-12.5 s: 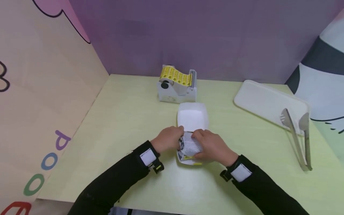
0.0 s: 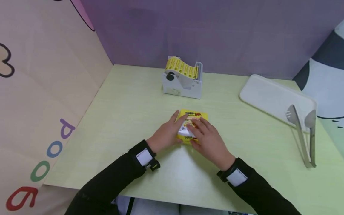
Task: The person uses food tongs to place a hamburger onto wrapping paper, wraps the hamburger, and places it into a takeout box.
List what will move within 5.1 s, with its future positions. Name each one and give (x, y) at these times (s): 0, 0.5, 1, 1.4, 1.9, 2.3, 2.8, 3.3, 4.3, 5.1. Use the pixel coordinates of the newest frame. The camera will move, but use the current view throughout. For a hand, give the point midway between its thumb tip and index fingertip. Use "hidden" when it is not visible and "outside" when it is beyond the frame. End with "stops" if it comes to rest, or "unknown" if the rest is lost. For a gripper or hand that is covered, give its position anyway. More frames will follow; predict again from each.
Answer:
left hand: (186, 128) (188, 130) (190, 130) (189, 130) (190, 130) (190, 131) (177, 130) (179, 130) (186, 129) (186, 129)

